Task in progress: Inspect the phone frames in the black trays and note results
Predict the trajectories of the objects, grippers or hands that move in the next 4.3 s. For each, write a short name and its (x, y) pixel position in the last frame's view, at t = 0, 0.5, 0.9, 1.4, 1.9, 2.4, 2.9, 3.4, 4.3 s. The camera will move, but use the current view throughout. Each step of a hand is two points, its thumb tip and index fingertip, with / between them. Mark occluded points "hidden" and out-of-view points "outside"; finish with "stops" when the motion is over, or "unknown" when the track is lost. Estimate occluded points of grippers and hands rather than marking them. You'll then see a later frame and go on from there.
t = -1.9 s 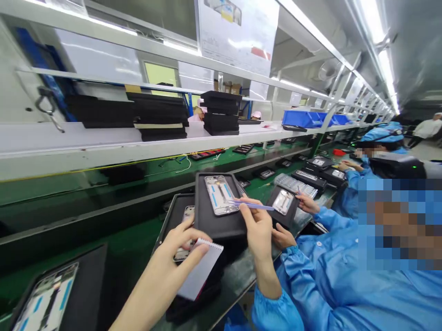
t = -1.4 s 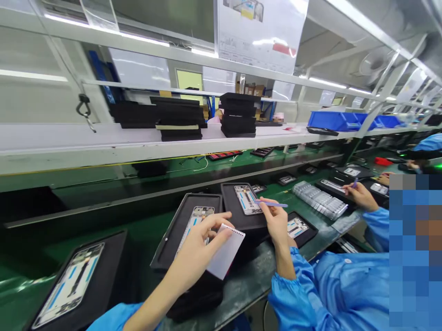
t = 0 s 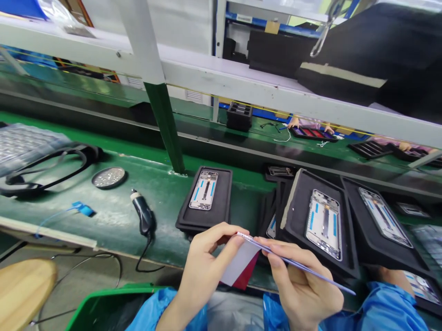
purple tweezers: (304, 268) (228, 200) (219, 196) (219, 197) (233, 200) (230, 202) (229, 208) (417, 271) (294, 261)
white sticker sheet with red backing: (240, 261) (194, 239) (191, 236) (192, 236) (176, 234) (175, 239) (215, 247) (273, 258) (235, 265)
black tray with phone frame: (206, 198) (206, 198) (206, 198) (206, 198) (206, 198) (207, 196) (206, 200) (305, 204) (324, 204)
left hand: (242, 234)/(250, 237) (196, 219)/(202, 222) (194, 217)/(200, 221) (194, 217)/(199, 221) (180, 212)/(182, 217) (180, 215)/(181, 219) unknown
right hand: (264, 248)/(268, 249) (213, 196)/(217, 200) (203, 194)/(210, 200) (204, 196)/(209, 201) (222, 196)/(223, 198) (220, 196)/(219, 197) (218, 206)/(216, 202) (375, 238)/(369, 228) (264, 247)/(263, 246)

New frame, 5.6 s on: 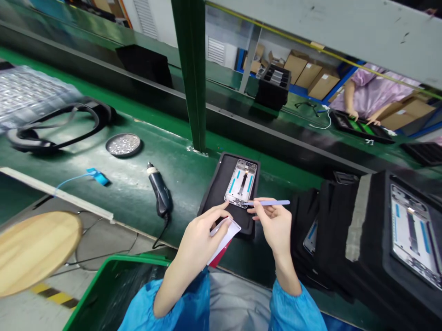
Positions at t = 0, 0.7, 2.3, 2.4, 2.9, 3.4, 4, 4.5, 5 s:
purple tweezers: (268, 203) (266, 203) hidden hidden outside outside hidden outside (338, 298)
white sticker sheet with red backing: (224, 240) (224, 240) outside outside outside outside outside (287, 321) (245, 298)
black tray with phone frame: (231, 191) (231, 191) outside outside outside outside hidden hidden hidden
left hand: (227, 218)/(232, 223) (228, 217)/(230, 222) outside outside outside/(388, 328) outside outside/(386, 329) (294, 297)/(291, 291) (257, 259)/(242, 245)

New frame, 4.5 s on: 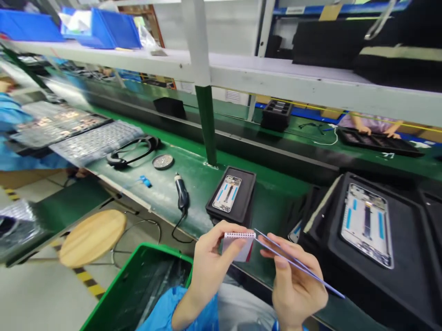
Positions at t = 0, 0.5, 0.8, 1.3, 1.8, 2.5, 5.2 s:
purple tweezers: (299, 264) (265, 228) (254, 228) (251, 229) (251, 228) (238, 200) outside
white sticker sheet with red backing: (239, 246) (219, 237) (211, 244) (206, 245) (206, 243) (208, 228) (290, 274)
black tray with phone frame: (231, 194) (231, 194) (231, 194) (231, 194) (231, 194) (231, 194) (355, 224)
left hand: (244, 233)/(246, 233) (227, 215)/(223, 213) (222, 220)/(221, 224) (219, 220)/(217, 228) (219, 220)/(218, 225) (214, 214)/(217, 218) (319, 256)/(314, 256)
right hand: (279, 251)/(279, 246) (253, 220)/(253, 218) (241, 224)/(240, 221) (237, 225)/(234, 222) (237, 225)/(235, 221) (226, 197)/(230, 203) outside

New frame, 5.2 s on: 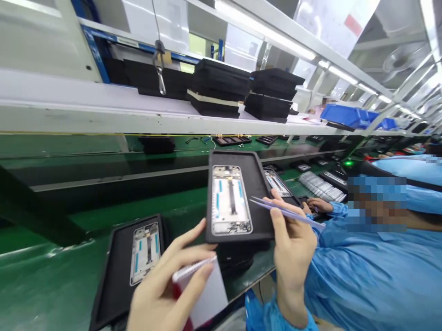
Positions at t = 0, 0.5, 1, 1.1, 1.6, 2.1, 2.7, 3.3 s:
purple tweezers: (289, 213) (244, 256) (199, 277) (200, 279) (195, 284) (185, 277) (164, 250) (165, 249)
white sticker sheet with red backing: (202, 291) (170, 312) outside outside outside outside (128, 327) (126, 326)
black tray with phone frame: (236, 198) (255, 191) stops
left hand: (214, 251)/(216, 251) (181, 265)/(182, 266) (142, 301)/(146, 307) (141, 303)/(145, 312) (137, 303)/(140, 314) (126, 311)/(131, 322) (129, 301)/(137, 301) (127, 299)/(136, 298)
right hand: (272, 205)/(269, 200) (224, 252)/(225, 247) (176, 286)/(171, 286) (176, 289)/(170, 289) (173, 291)/(161, 293) (162, 285)/(159, 288) (143, 258)/(156, 257) (145, 257)/(156, 257)

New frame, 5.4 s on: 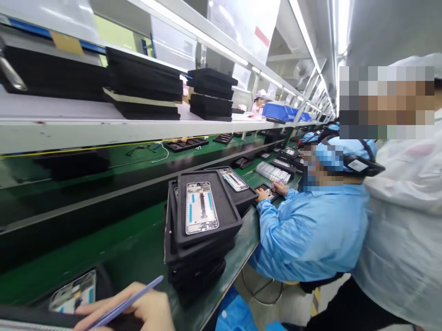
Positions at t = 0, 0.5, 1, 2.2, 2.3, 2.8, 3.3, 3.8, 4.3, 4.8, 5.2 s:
purple tweezers: hidden (259, 199) (281, 189) (281, 197) (261, 238) (149, 329) outside outside outside outside (96, 302)
white sticker sheet with red backing: hidden hidden (151, 316) outside outside outside outside outside outside outside outside
black tray with phone frame: hidden (194, 211) (250, 182) (231, 178) (231, 178) (231, 178) (231, 178) (231, 178) hidden hidden hidden

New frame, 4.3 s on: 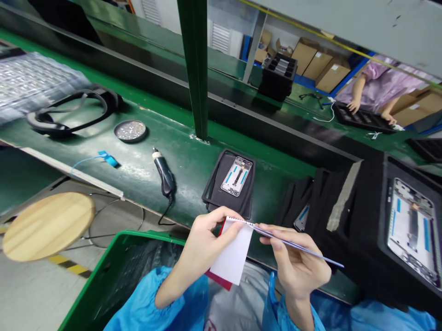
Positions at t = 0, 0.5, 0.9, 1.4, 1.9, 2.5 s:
purple tweezers: (297, 246) (286, 225) (256, 193) (253, 192) (252, 192) (257, 199)
white sticker sheet with red backing: (231, 251) (227, 240) (221, 220) (220, 217) (220, 216) (206, 209)
left hand: (240, 220)/(242, 227) (233, 213)/(235, 219) (224, 205)/(227, 209) (224, 201)/(226, 206) (224, 200)/(226, 205) (212, 191)/(210, 195)
right hand: (266, 234)/(271, 232) (269, 213)/(266, 216) (245, 187)/(246, 192) (241, 186)/(242, 191) (241, 187)/(241, 191) (251, 194)/(249, 192)

